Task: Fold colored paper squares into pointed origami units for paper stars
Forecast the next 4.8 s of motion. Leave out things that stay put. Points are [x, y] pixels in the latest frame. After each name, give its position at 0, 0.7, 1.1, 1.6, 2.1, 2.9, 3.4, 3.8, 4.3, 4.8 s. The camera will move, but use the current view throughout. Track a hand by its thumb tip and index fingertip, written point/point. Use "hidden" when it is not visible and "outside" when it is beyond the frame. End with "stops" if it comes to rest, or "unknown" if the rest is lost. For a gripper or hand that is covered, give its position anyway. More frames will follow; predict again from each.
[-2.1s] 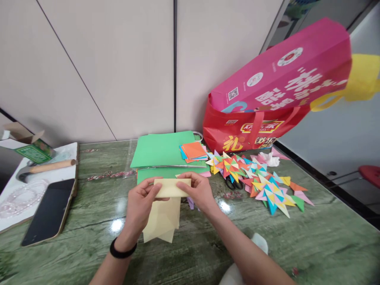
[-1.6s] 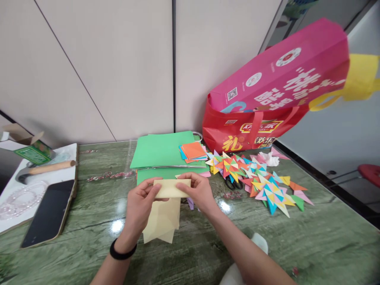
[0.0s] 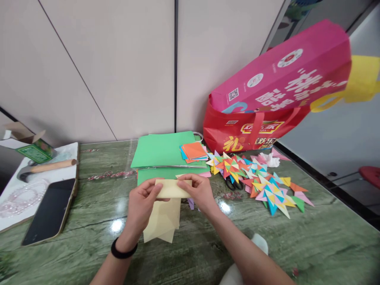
left hand: [164, 183]/[164, 180] [164, 182]/[163, 179] [178, 191]/[176, 189] [176, 191]/[174, 189] [174, 192]/[172, 190] [174, 193]/[174, 190] [173, 192]/[168, 176] [171, 190]/[173, 186] [166, 187]/[167, 181] [165, 186]/[165, 179]
right hand: [177, 182]/[178, 181] [178, 182]/[178, 182] [180, 180]/[180, 180] [180, 180]/[181, 180] [179, 182]/[179, 182] [181, 182]/[182, 181] [180, 183]/[181, 184] [177, 188]/[177, 188] [174, 197]/[174, 182] [174, 194]/[175, 185]

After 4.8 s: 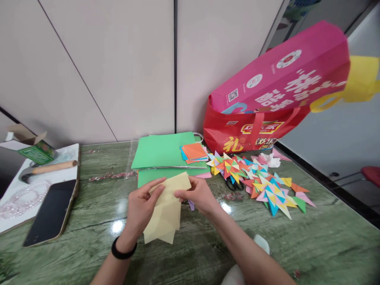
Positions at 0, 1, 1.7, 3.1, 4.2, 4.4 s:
pale yellow paper square: [172, 188] [165, 184] [170, 186] [178, 176] [177, 178] [177, 183]
left hand: [165, 186]/[165, 180] [160, 183]/[158, 175] [166, 185]/[165, 178] [162, 183]/[159, 182] [167, 184]/[170, 188] [172, 190]/[175, 187]
right hand: [174, 194]/[175, 185] [183, 181]/[181, 177] [174, 192]/[177, 178] [183, 181]/[185, 175] [182, 183]/[183, 176] [181, 184]/[183, 178]

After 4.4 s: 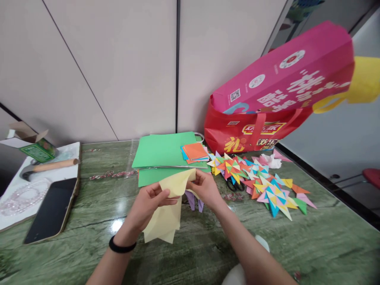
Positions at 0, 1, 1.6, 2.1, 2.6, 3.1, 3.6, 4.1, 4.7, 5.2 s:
left hand: [173, 190]/[176, 187] [168, 184]/[170, 187] [173, 189]/[173, 184] [174, 189]/[173, 185] [175, 190]/[173, 183] [173, 188]/[172, 184] [171, 188]/[171, 185] [172, 190]/[172, 186] [173, 196]/[176, 188] [174, 197]/[178, 193]
right hand: [182, 184]/[184, 178] [175, 188]/[176, 189] [176, 187]/[181, 188] [176, 186]/[192, 167] [175, 189]/[187, 168] [176, 187]/[182, 172] [174, 191]/[180, 172] [175, 191]/[181, 174] [174, 195]/[179, 176] [174, 196]/[178, 178]

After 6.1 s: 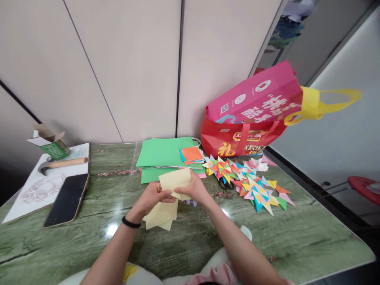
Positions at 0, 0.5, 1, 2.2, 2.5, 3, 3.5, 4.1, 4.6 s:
pale yellow paper square: [176, 183] [174, 176] [174, 174] [174, 185] [173, 190] [171, 190] [169, 195] stops
left hand: [176, 193]/[177, 190] [175, 185]/[175, 186] [175, 183]/[175, 184] [174, 191]/[171, 193] [177, 196]/[176, 196] [169, 181]/[167, 182] [169, 181]/[168, 182] [170, 182]/[170, 184] [171, 184]/[170, 188]
right hand: [175, 189]/[179, 170] [175, 184]/[186, 163] [175, 184]/[188, 164] [193, 168]/[195, 160] [176, 182]/[174, 175] [178, 181]/[174, 174] [180, 187]/[169, 184] [173, 186]/[176, 181] [172, 186]/[175, 182]

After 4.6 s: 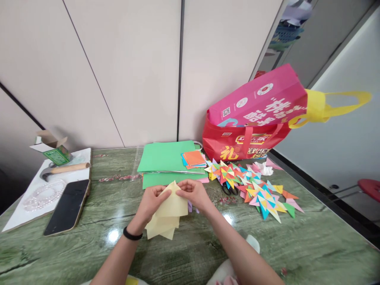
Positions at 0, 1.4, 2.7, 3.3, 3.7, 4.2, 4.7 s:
left hand: [174, 191]/[172, 194] [176, 196]/[174, 200] [178, 199]/[174, 205] [179, 200]/[176, 204] [178, 195]/[177, 202] [178, 195]/[177, 201] [178, 200]/[175, 203]

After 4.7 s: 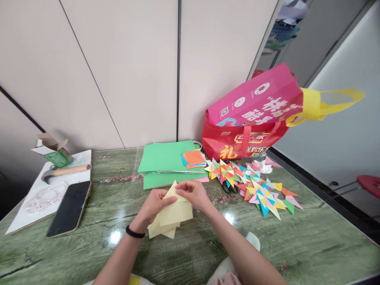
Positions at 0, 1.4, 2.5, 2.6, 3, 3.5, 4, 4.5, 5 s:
left hand: [179, 199]/[176, 203] [177, 196]/[175, 197] [177, 195]/[176, 197] [177, 196]/[176, 197] [177, 195]/[175, 196] [173, 191]/[170, 194] [178, 195]/[175, 200] [177, 196]/[173, 200] [174, 193]/[170, 197]

